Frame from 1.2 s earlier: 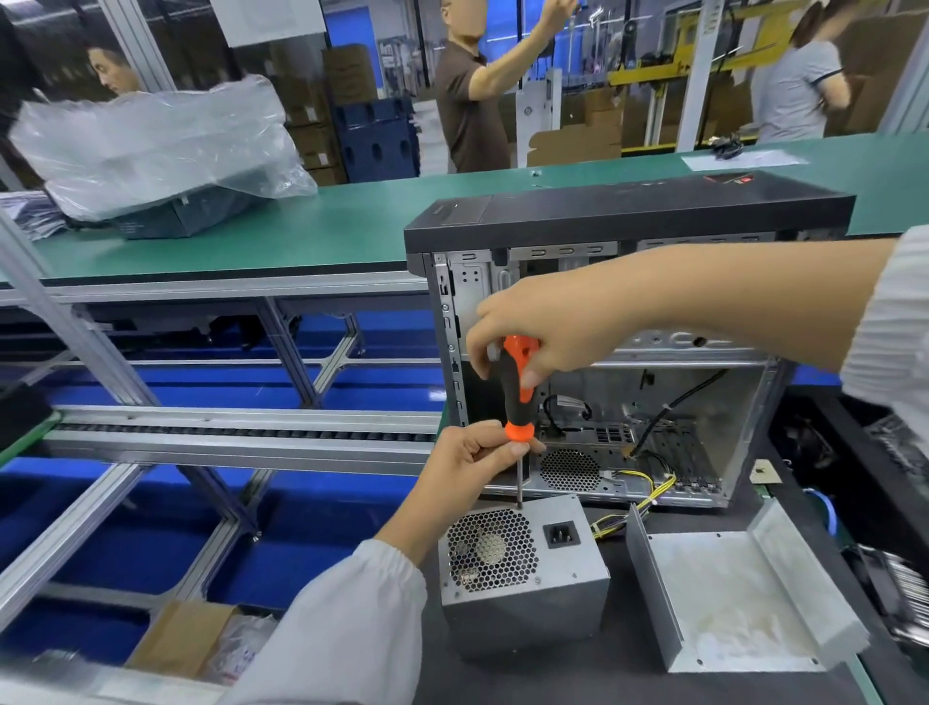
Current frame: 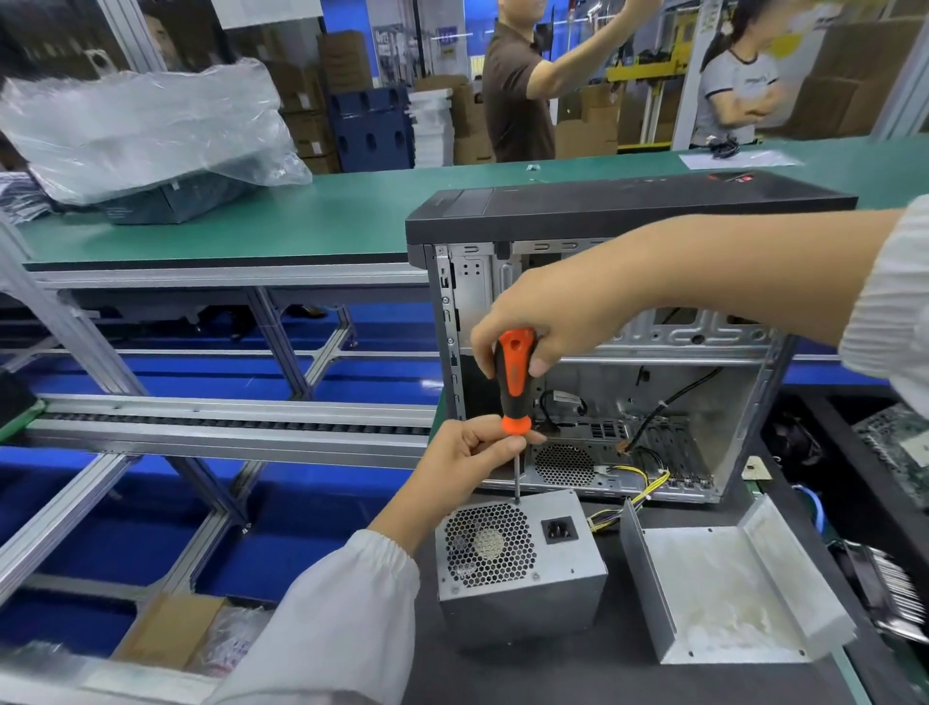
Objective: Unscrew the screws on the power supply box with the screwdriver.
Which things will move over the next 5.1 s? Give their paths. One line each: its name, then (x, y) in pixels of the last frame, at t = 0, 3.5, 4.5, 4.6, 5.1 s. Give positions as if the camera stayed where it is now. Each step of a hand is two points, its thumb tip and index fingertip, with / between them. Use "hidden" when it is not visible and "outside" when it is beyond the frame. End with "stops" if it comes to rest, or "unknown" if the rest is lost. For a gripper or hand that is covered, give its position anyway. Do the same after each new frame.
right hand: (494, 405)/(496, 376) (554, 367)/(555, 382) (478, 358)/(507, 344) (498, 376)/(480, 365) (533, 383)/(501, 376)

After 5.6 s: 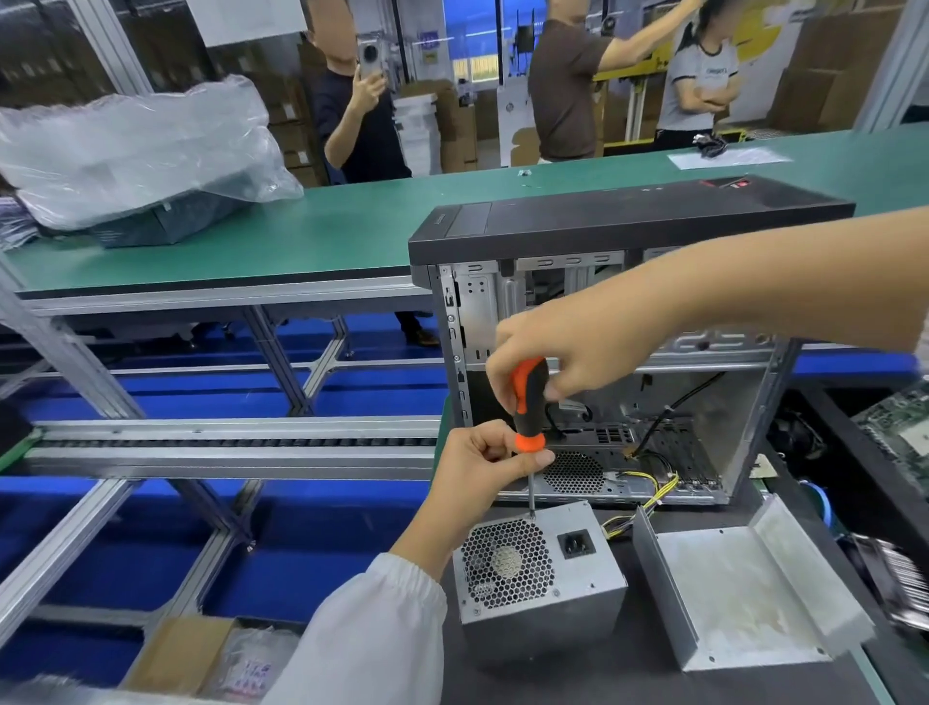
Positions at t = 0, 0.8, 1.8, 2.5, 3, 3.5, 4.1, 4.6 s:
orange and black screwdriver: (530, 427) (533, 427) (530, 423) (549, 422) (543, 418) (582, 508) (582, 516) (577, 515)
left hand: (554, 456)/(543, 455) (559, 460)/(544, 458) (557, 462)/(534, 458) (536, 514)/(537, 505) (543, 507)/(529, 508) (526, 463)/(519, 500) (510, 502)/(518, 546) (519, 510)/(543, 538)
right hand: (531, 408)/(500, 408) (510, 397)/(524, 386) (533, 425)/(493, 402) (497, 384)/(558, 377) (536, 398)/(515, 395) (568, 484)/(548, 477) (571, 495)/(554, 487) (567, 491)/(547, 482)

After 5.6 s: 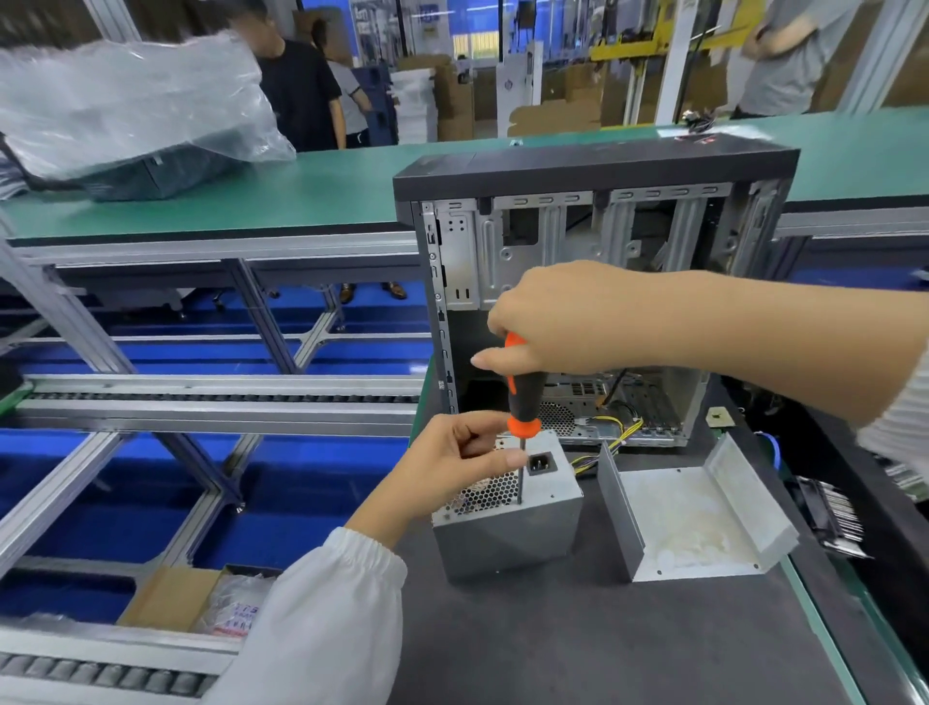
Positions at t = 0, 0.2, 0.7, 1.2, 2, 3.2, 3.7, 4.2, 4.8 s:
left hand: (530, 445)/(537, 421) (529, 407)/(543, 388) (532, 463)/(516, 423) (548, 434)/(533, 421) (531, 421)/(534, 405) (539, 416)/(534, 412) (553, 414)/(532, 419) (544, 423)/(550, 422) (529, 430)/(544, 418)
right hand: (467, 353)/(531, 339) (473, 368)/(510, 346) (437, 315)/(454, 338) (448, 343)/(512, 331) (518, 379)/(479, 362) (519, 416)/(488, 356) (521, 387)/(501, 384) (536, 380)/(522, 371) (524, 382)/(496, 380)

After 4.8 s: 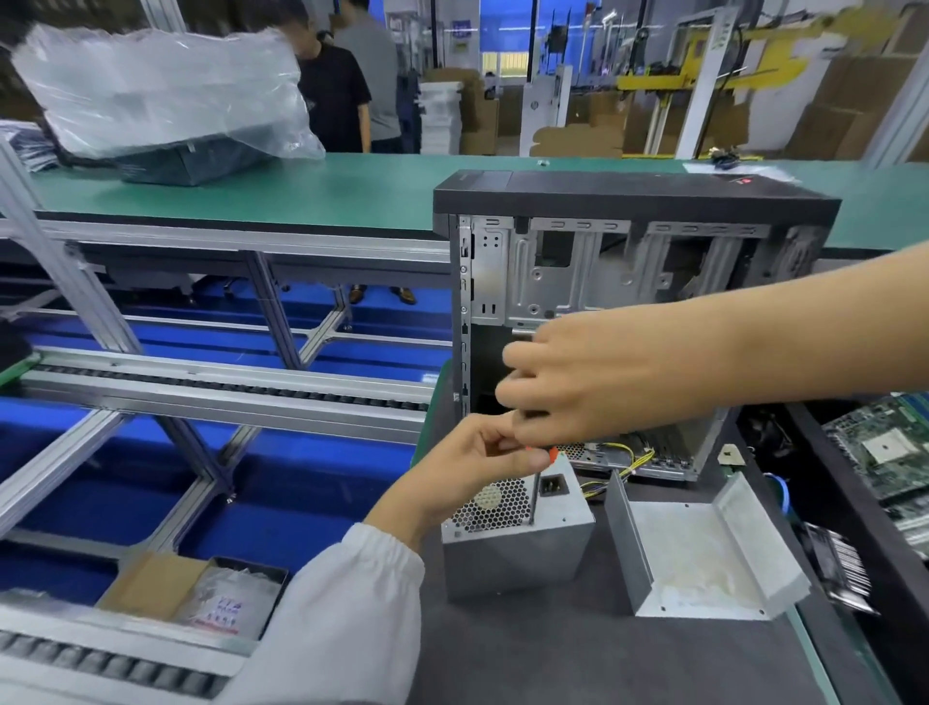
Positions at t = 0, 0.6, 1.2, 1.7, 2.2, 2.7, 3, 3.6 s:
orange and black screwdriver: (543, 451) (557, 440) (555, 440) (556, 446) (556, 440) (573, 433) (542, 444) (552, 435)
left hand: (553, 453)/(570, 442) (578, 449)/(582, 449) (579, 447)/(584, 449) (591, 460)/(586, 457) (541, 537)/(536, 454) (563, 483)/(563, 478) (549, 485)/(565, 500) (559, 482)/(561, 488)
right hand: (553, 404)/(526, 400) (579, 427)/(569, 392) (532, 425)/(596, 408) (557, 436)/(592, 414) (576, 421)/(533, 409) (605, 421)/(621, 407) (548, 407)/(542, 400) (560, 429)/(561, 388)

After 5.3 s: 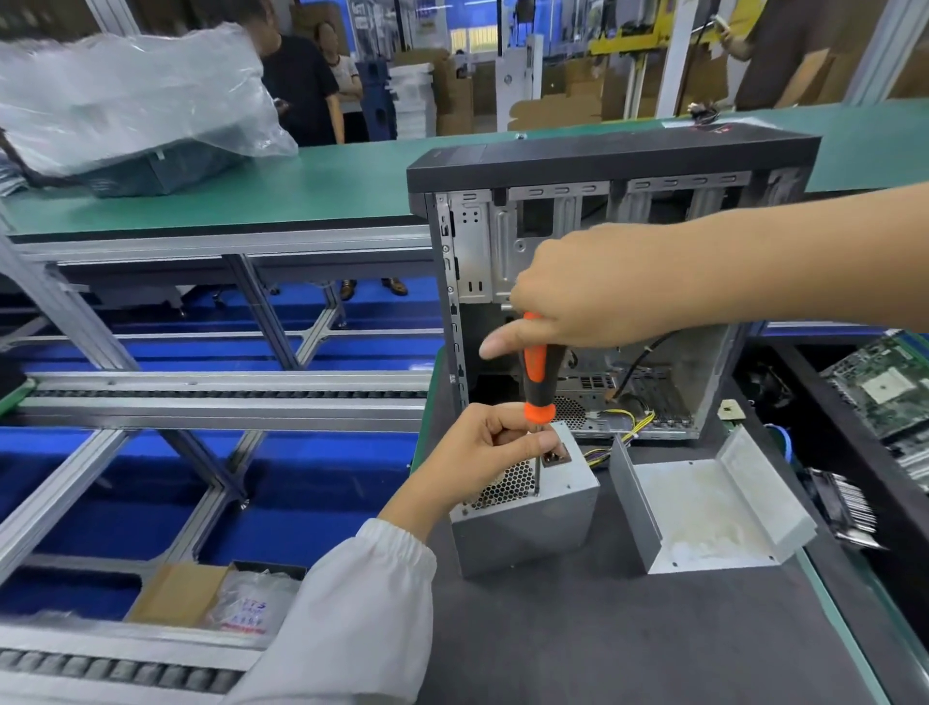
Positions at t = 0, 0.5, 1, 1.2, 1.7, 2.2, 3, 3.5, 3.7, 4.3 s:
orange and black screwdriver: (540, 398) (541, 399) (543, 397) (545, 401) (549, 400) (559, 376) (464, 426) stops
left hand: (551, 431)/(563, 441) (553, 425)/(563, 429) (555, 428)/(562, 432) (558, 433)/(560, 432) (544, 495)/(537, 489) (545, 469)/(525, 473) (450, 475)/(433, 494) (465, 494)/(440, 493) stops

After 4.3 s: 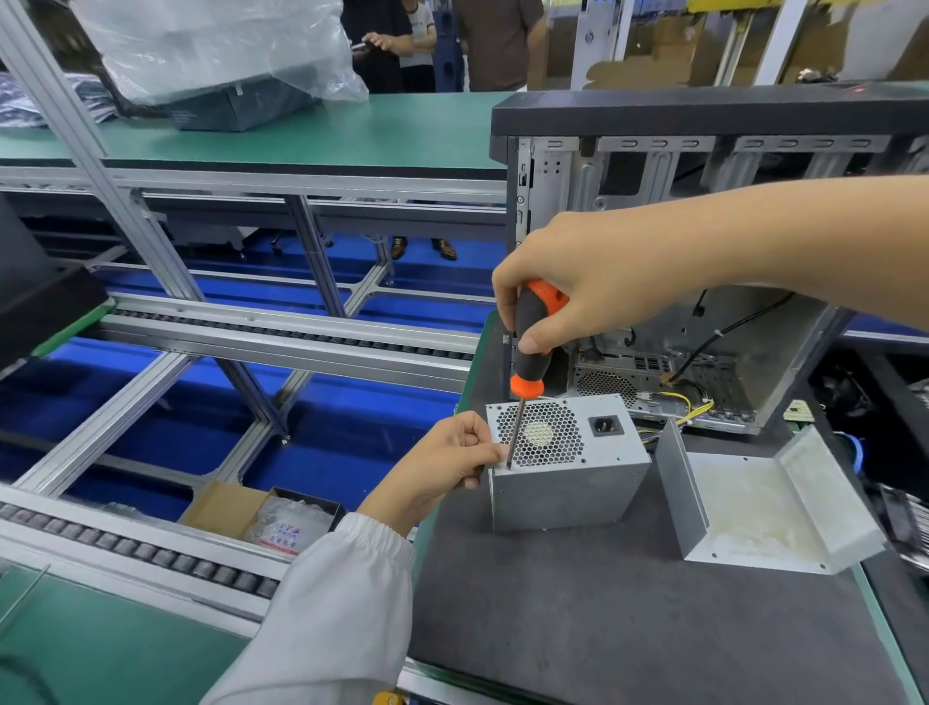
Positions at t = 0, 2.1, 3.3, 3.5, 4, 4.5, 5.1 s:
orange and black screwdriver: (528, 374) (510, 415) (515, 380) (516, 375) (526, 381) (510, 376) (522, 382)
left hand: (506, 454)/(485, 446) (519, 501)/(530, 408) (550, 408)/(550, 396) (557, 413)/(550, 398) (570, 407)/(566, 384) (572, 409)/(553, 393) (578, 409)/(550, 398)
right hand: (506, 345)/(504, 328) (507, 370)/(492, 373) (476, 316)/(497, 308) (464, 339)/(489, 298) (470, 326)/(535, 287) (463, 325)/(514, 297) (530, 359)/(489, 336)

